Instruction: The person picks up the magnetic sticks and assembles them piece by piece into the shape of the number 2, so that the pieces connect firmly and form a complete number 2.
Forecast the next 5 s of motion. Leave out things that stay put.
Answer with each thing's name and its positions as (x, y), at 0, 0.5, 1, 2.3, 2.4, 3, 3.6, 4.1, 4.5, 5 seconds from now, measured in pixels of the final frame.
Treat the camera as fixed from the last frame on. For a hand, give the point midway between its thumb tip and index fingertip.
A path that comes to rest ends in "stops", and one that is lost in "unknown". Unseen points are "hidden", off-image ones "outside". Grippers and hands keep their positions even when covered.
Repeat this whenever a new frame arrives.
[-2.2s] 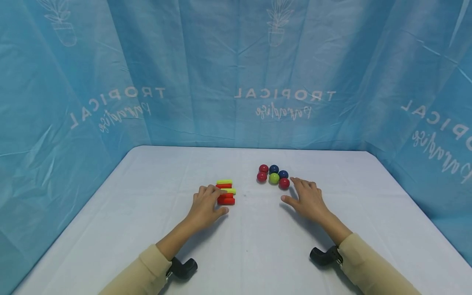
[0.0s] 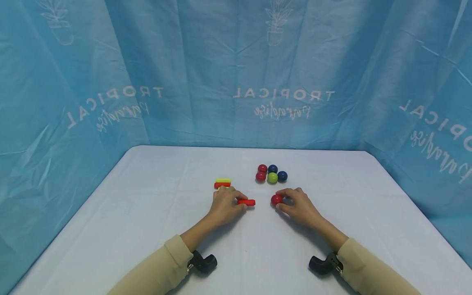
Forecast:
red magnetic ball: (277, 201) (269, 206) stops
red magnetic ball: (260, 177) (260, 177) (260, 177) (261, 176) (261, 176) (257, 173) (239, 192) (233, 207) (235, 206) (237, 206)
left hand: (241, 203) (245, 204) (247, 205) (255, 174) (255, 175) (252, 172) (235, 191) (228, 206) (232, 205) (232, 203)
right hand: (272, 200) (263, 206) stops

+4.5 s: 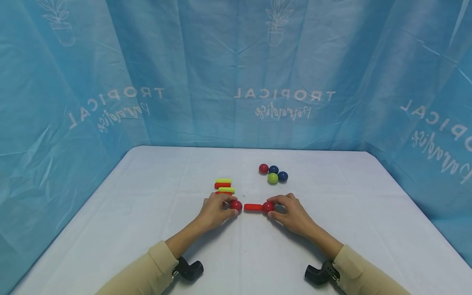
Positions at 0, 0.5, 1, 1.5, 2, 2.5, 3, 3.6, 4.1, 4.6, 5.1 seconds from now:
red magnetic stick: (253, 207) (253, 208) (253, 207) (253, 207) (253, 207) (253, 207) (253, 207) (253, 207) (239, 215) (231, 217) (231, 218)
red magnetic ball: (268, 207) (269, 208) (268, 208) (268, 208) (268, 208) (268, 208) (268, 208) (268, 208) (255, 215) (247, 217) (247, 217)
red magnetic ball: (236, 206) (238, 207) (238, 207) (238, 207) (238, 207) (238, 207) (238, 207) (237, 206) (224, 214) (215, 217) (215, 218)
red magnetic stick: (224, 194) (224, 194) (224, 194) (225, 195) (229, 199) (237, 203) (226, 194) stops
left hand: (232, 206) (232, 204) (218, 194) (218, 196) (224, 200) (231, 204) (221, 194) (236, 205) (223, 213) (214, 216) (214, 218)
right hand: (263, 207) (262, 207) (263, 207) (263, 207) (263, 207) (263, 207) (263, 207) (262, 201) (238, 193) (221, 195) (225, 195)

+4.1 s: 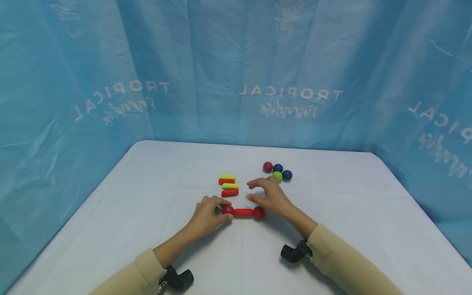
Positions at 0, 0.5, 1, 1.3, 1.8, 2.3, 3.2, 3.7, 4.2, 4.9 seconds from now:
red magnetic stick: (243, 212) (236, 214) (236, 215) (242, 210) (253, 206) stops
red magnetic ball: (259, 213) (251, 214) (251, 215) (257, 210) (268, 205) stops
red magnetic ball: (228, 211) (219, 214) (219, 215) (227, 211) (237, 207) stops
red magnetic stick: (230, 193) (230, 193) (230, 194) (250, 189) (283, 208) (280, 214) (270, 222) stops
dark blue magnetic ball: (287, 175) (287, 175) (287, 175) (287, 175) (287, 175) (287, 175) (287, 175) (287, 175) (287, 175) (293, 199)
left hand: (227, 210) (218, 213) (218, 215) (224, 211) (236, 207) stops
right hand: (242, 190) (226, 192) (229, 193) (247, 191) (281, 209) (278, 217) (268, 223) (283, 177) (281, 173) (287, 197)

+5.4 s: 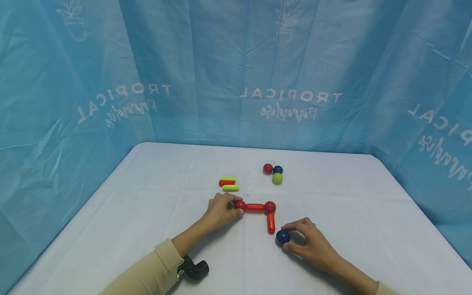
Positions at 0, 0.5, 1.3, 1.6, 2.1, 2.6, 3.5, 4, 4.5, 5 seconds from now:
yellow magnetic stick: (231, 188) (231, 188) (231, 188) (231, 188) (231, 188) (231, 188) (231, 188) (229, 187) (246, 222) (258, 233)
left hand: (238, 206) (238, 205) (238, 205) (238, 204) (238, 204) (239, 203) (226, 187) (224, 189) (239, 222) (252, 232)
right hand: (276, 237) (269, 240) (270, 233) stops

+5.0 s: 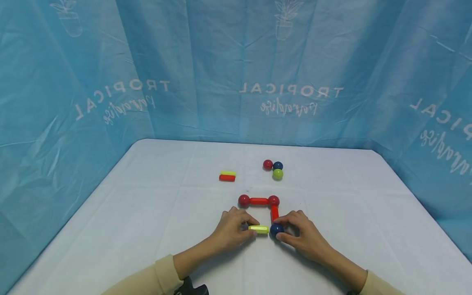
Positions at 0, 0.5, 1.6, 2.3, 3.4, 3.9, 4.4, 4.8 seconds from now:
red magnetic ball: (268, 165) (268, 165) (269, 164) (263, 160) (243, 228) (246, 228) stops
left hand: (252, 228) (253, 226) (264, 163) (260, 160) (241, 226) (245, 227) (241, 215) (226, 178)

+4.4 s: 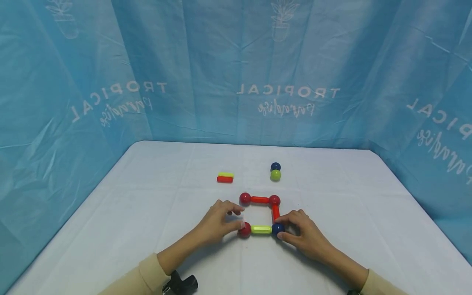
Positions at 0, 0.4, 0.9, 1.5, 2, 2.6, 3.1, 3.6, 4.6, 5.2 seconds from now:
red magnetic stick: (225, 179) (225, 179) (225, 178) (225, 181) (223, 188) (226, 240) (232, 241) (234, 244) (244, 249) (244, 249)
left hand: (239, 216) (223, 180) (222, 179) (222, 181) (221, 190) (226, 237) (232, 239) (231, 243) (238, 248) (236, 238)

